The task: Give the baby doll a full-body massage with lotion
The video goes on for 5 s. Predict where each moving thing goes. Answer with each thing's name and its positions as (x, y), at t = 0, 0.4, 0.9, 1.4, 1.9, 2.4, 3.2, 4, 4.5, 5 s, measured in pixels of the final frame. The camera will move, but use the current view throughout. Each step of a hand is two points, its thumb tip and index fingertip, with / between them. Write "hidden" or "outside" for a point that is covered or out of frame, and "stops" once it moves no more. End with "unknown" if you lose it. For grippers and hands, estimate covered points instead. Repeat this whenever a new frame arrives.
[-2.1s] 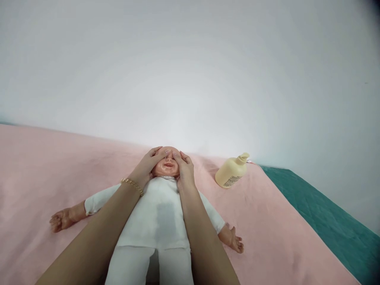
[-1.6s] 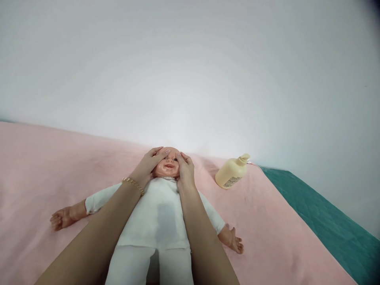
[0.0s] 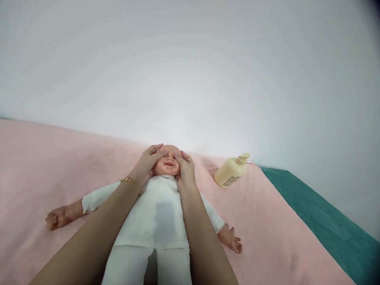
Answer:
left hand: (170, 150)/(165, 146) (167, 148)/(165, 144) (166, 147)/(166, 145) (171, 151)/(163, 147) (167, 148)/(164, 147) (163, 149)/(164, 145) (169, 149)/(164, 148) (163, 150)/(164, 145) (163, 149)/(162, 147) (169, 168)/(161, 152)

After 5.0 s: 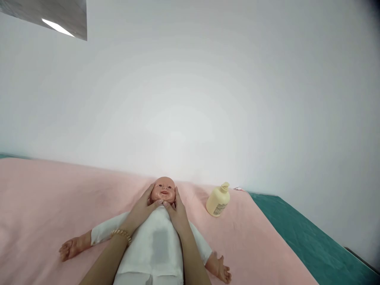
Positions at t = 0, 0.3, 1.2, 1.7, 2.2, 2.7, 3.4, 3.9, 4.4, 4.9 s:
left hand: (164, 198)/(158, 183) (164, 198)/(157, 182) (157, 193)/(154, 182) (165, 198)/(156, 182) (161, 195)/(155, 182) (158, 189)/(156, 181) (164, 196)/(159, 182) (161, 193)/(155, 181) (157, 189)/(157, 182) (163, 195)/(155, 182)
right hand: (165, 200)/(175, 186) (164, 200)/(175, 186) (173, 194)/(176, 186) (165, 199)/(176, 187) (169, 195)/(175, 185) (166, 198)/(176, 185) (165, 199)/(176, 186) (168, 196)/(176, 186) (171, 193)/(176, 186) (165, 198)/(176, 186)

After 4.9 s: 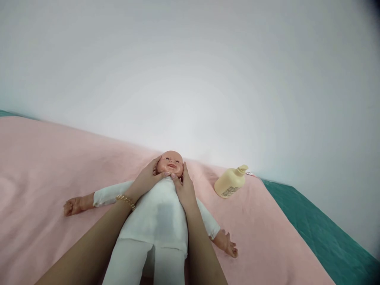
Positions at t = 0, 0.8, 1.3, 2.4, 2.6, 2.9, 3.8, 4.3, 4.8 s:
left hand: (170, 170)/(163, 157) (165, 164)/(162, 155) (171, 169)/(165, 156) (166, 165)/(164, 154) (164, 163)/(163, 155) (168, 167)/(165, 155) (171, 169)/(167, 157) (166, 166)/(162, 155) (166, 166)/(162, 154)
right hand: (173, 173)/(185, 163) (182, 169)/(184, 162) (172, 173)/(184, 162) (181, 169)/(184, 162) (182, 169)/(184, 162) (178, 169)/(184, 162) (174, 173)/(184, 163) (179, 169)/(184, 162) (178, 169)/(185, 162)

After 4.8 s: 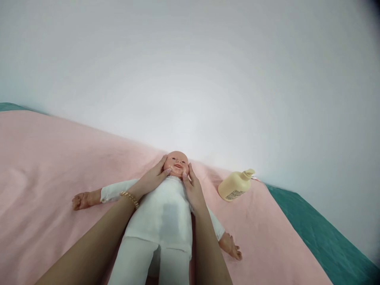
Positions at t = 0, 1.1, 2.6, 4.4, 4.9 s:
left hand: (172, 166)/(168, 154) (175, 170)/(171, 156) (171, 159)/(166, 152) (244, 167)/(239, 179) unknown
right hand: (183, 170)/(190, 163) (181, 171)/(189, 163) (193, 172)/(192, 167) (240, 188)/(249, 168) (213, 178)/(206, 152)

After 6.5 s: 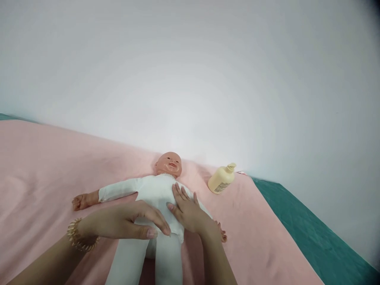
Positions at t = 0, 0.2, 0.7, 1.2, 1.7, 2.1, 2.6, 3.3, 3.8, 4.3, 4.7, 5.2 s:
left hand: (155, 236)/(171, 235) (165, 232)/(175, 235) (162, 207)/(173, 194) (143, 186)/(150, 176) (146, 187)/(150, 177) (161, 203)/(170, 195) (166, 226)/(178, 209) (141, 188)/(151, 177) (141, 188)/(152, 178) (169, 217)/(179, 222) (168, 214)/(179, 212) (152, 186)/(159, 178)
right hand: (168, 202)/(171, 185) (173, 200)/(175, 187) (174, 208)/(174, 191) (129, 264)/(129, 214) (161, 202)/(168, 182) (172, 201)/(178, 186) (178, 200)/(178, 187) (127, 284)/(127, 215) (161, 205)/(166, 184) (173, 197)/(179, 183) (175, 196)/(179, 184) (150, 242)/(150, 202)

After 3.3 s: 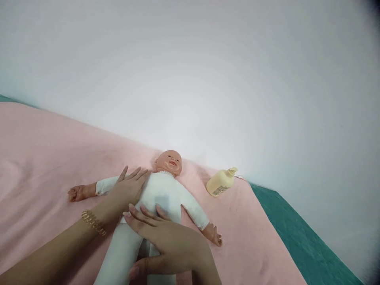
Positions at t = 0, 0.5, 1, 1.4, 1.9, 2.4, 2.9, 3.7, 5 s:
left hand: (139, 184)/(150, 174) (139, 184)/(150, 175) (167, 217)/(177, 223) (166, 214)/(176, 213) (150, 183)/(158, 175) (141, 181)/(151, 174) (142, 181)/(152, 174) (142, 182)/(152, 175) (127, 174)/(133, 168)
right hand: (121, 284)/(124, 212) (159, 204)/(165, 182) (171, 196)/(178, 183) (173, 196)/(177, 183) (146, 242)/(148, 200) (127, 278)/(124, 216) (156, 201)/(161, 181) unknown

